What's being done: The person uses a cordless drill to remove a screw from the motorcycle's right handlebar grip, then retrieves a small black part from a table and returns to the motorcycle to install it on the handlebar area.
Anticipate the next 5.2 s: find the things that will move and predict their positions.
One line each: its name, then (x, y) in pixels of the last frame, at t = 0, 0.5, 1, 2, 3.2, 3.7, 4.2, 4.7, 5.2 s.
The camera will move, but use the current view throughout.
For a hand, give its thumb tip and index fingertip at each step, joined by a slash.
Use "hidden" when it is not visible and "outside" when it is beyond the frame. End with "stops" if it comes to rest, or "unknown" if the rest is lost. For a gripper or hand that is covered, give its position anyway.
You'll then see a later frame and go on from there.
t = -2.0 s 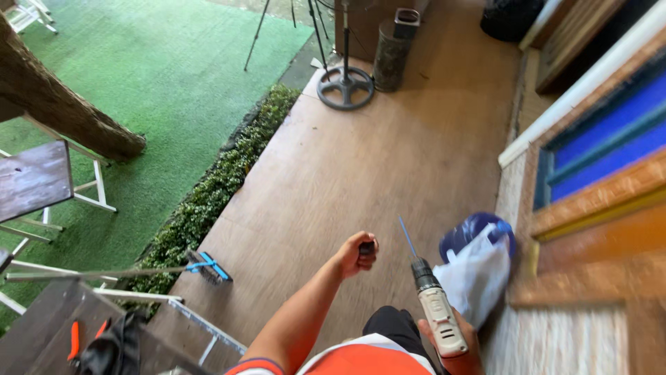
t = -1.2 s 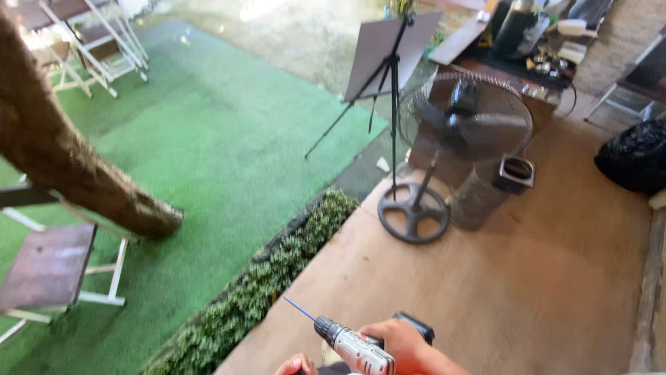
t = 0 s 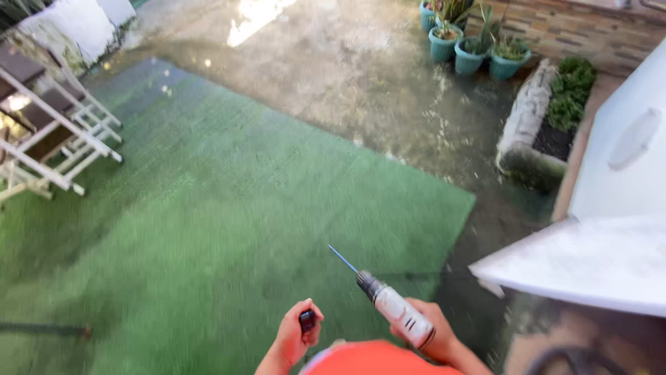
cordless drill with blue bit: (400, 312) (316, 115) (303, 29) outside outside outside outside outside outside
small black plastic part: (307, 320) (267, 119) (257, 38) outside outside outside outside outside outside
left hand: (308, 313)/(316, 328) (269, 116)/(275, 119) (257, 33)/(259, 37) outside outside outside outside outside outside
right hand: (398, 333)/(395, 319) (308, 125)/(311, 119) (295, 32)/(297, 31) outside outside outside outside outside outside

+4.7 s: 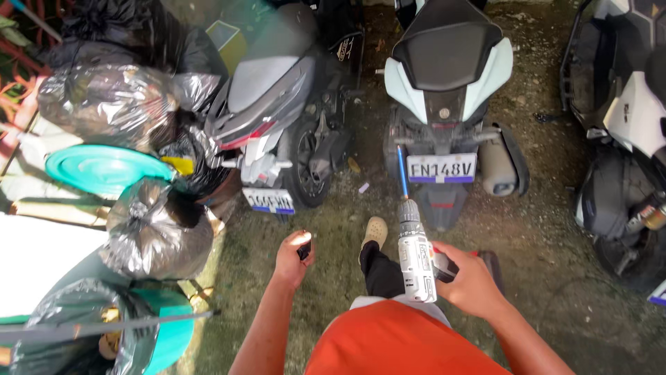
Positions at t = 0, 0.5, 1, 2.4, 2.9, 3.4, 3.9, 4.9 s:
cordless drill with blue bit: (423, 265) (433, 120) (449, 118) (431, 52) (448, 45) (459, 22) stops
small black plastic part: (304, 250) (333, 126) hidden hidden (447, 3) (445, 0) outside hidden
left hand: (306, 235)/(305, 243) (333, 116)/(342, 116) outside outside outside/(449, 4) outside/(448, 0) outside (376, 79)/(372, 77)
right hand: (429, 279)/(430, 242) (439, 114)/(445, 90) (443, 104)/(461, 91) (427, 31)/(449, 23) (446, 28)/(469, 19) outside outside (448, 6)/(447, 1)

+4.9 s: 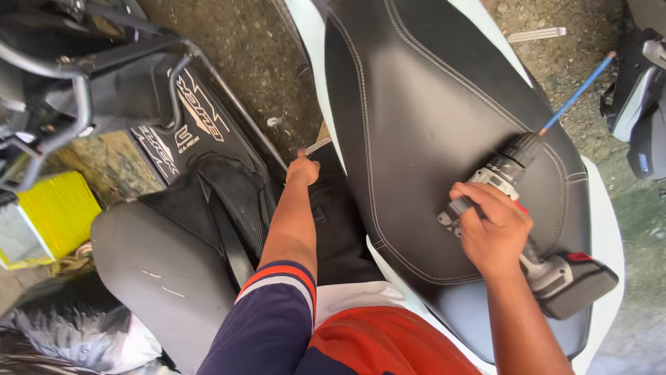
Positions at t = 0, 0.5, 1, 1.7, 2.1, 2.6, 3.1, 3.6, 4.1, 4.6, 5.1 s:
small black plastic part: hidden hidden (320, 166) outside outside outside outside outside outside outside outside
black handlebar clamp: (461, 206) (460, 206) (464, 197) outside outside outside outside outside outside outside outside
left hand: (315, 160)/(297, 145) (340, 180)/(337, 168) (320, 150)/(337, 152) outside outside outside outside outside outside outside outside
right hand: (473, 206)/(461, 186) (474, 204)/(460, 186) (475, 198)/(469, 182) outside outside outside outside outside outside outside outside

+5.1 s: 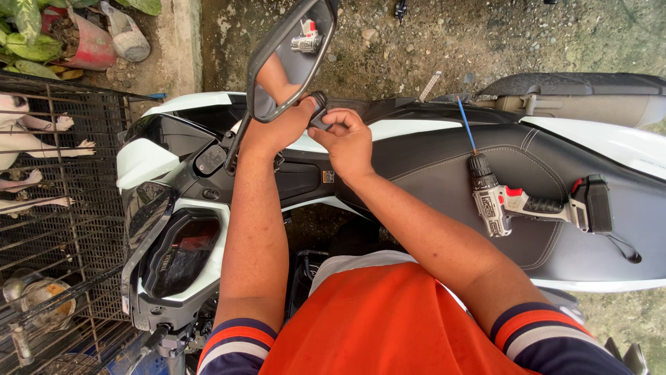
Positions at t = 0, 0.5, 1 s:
left hand: (311, 100)/(306, 106) (295, 107)/(290, 115) (318, 119)/(325, 133)
right hand: (314, 132)/(324, 122) (309, 128)/(322, 119) (323, 111)/(332, 101)

